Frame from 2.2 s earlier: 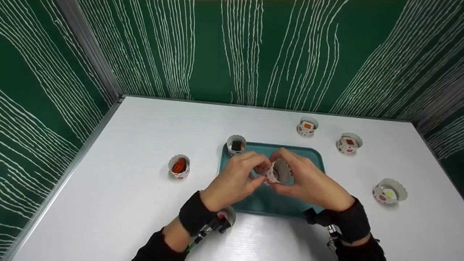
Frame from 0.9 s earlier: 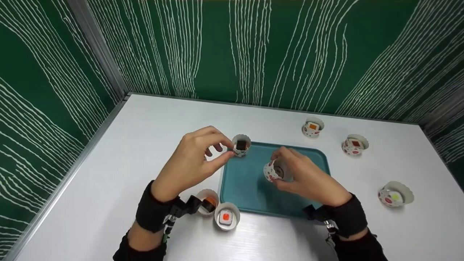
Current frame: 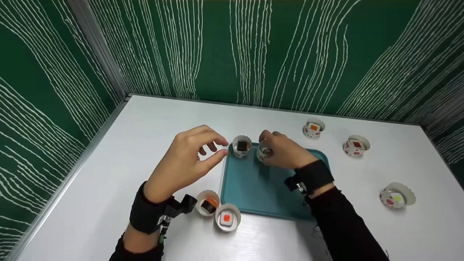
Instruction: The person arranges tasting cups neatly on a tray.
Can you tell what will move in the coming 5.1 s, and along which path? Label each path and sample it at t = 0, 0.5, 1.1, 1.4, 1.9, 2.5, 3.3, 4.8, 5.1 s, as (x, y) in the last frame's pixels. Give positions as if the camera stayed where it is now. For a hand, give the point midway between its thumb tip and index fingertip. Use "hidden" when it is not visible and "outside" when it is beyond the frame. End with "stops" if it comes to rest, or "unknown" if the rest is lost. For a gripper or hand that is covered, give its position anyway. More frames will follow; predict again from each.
left hand: (236, 149) (237, 149) (237, 149) (237, 149) (238, 149) (236, 149) (234, 148) (200, 159) (198, 165)
right hand: (271, 150) (268, 149) (268, 145) (269, 145) (269, 144) (272, 143) (283, 148) (289, 158) (289, 158)

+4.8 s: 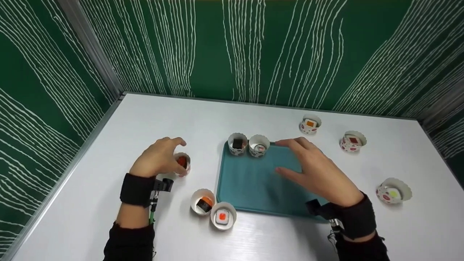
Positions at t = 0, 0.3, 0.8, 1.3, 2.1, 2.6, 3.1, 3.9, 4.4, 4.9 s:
patterned paper cup with red roe sushi: (181, 164) (182, 164) (183, 163) (183, 161) (183, 158) (186, 156) (196, 152) (217, 153) (233, 159) (246, 166)
left hand: (195, 158) (193, 164) (193, 164) (192, 161) (190, 162) (196, 159) (209, 155) (230, 157) (243, 164) (255, 167)
right hand: (284, 155) (284, 155) (285, 155) (285, 156) (286, 156) (286, 156) (284, 156) (282, 156) (277, 160) (272, 164)

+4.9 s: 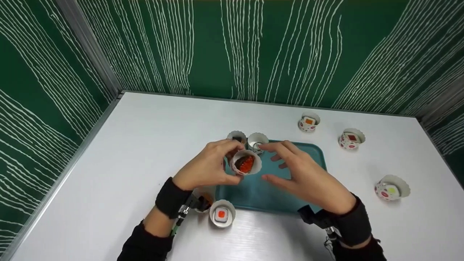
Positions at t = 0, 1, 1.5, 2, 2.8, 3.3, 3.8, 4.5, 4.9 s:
patterned paper cup with red roe sushi: (245, 163) (259, 163) (263, 161) (266, 161) (270, 164) (272, 165) (277, 165) (284, 157) (289, 150)
left hand: (253, 165) (266, 163) (264, 158) (267, 159) (265, 164) (258, 157) (242, 149) (235, 148) (232, 144)
right hand: (270, 162) (267, 163) (269, 159) (269, 160) (272, 164) (276, 164) (280, 164) (290, 155) (292, 147)

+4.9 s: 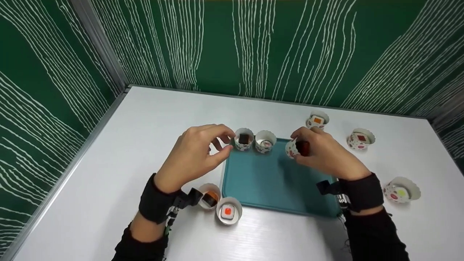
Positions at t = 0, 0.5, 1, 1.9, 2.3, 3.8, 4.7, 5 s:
patterned paper cup with red roe sushi: (298, 149) (296, 146) (289, 146) stops
left hand: (242, 142) (241, 140) (243, 142) (244, 145) (243, 148) (218, 191) (221, 202) (222, 201)
right hand: (302, 146) (299, 144) (292, 143) (291, 140) (294, 141) (330, 143) (329, 146) (327, 147)

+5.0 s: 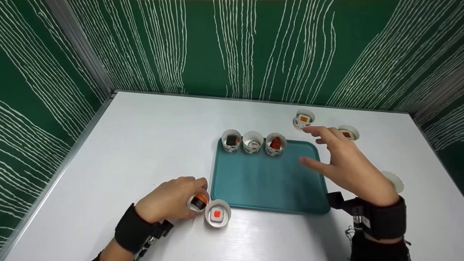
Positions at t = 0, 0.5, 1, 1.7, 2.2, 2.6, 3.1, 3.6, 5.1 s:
patterned paper cup with orange and black sushi: (198, 200) (197, 199) (193, 194) (201, 181) (223, 163) (235, 154) (246, 148) (245, 142) (261, 159)
left hand: (211, 203) (207, 203) (204, 197) (211, 183) (234, 164) (247, 156) (258, 150) (258, 144) (272, 159)
right hand: (311, 144) (312, 145) (312, 145) (310, 146) (311, 146) (310, 145) (309, 146) (306, 146) (284, 155)

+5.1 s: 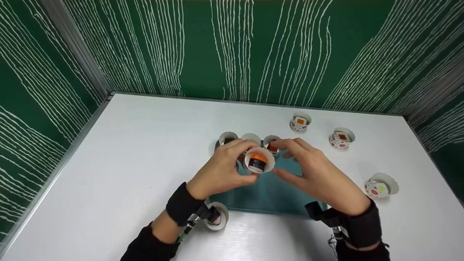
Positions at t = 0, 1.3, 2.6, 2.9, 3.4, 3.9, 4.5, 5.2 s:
patterned paper cup with orange and black sushi: (258, 161) (264, 160) (272, 163) (272, 166) (272, 166) (275, 165) (285, 160) (297, 156)
left hand: (270, 161) (267, 160) (272, 167) (271, 168) (265, 169) (254, 156) (239, 153) (237, 152)
right hand: (281, 158) (279, 159) (278, 161) (277, 165) (278, 166) (280, 164) (288, 159) (302, 154)

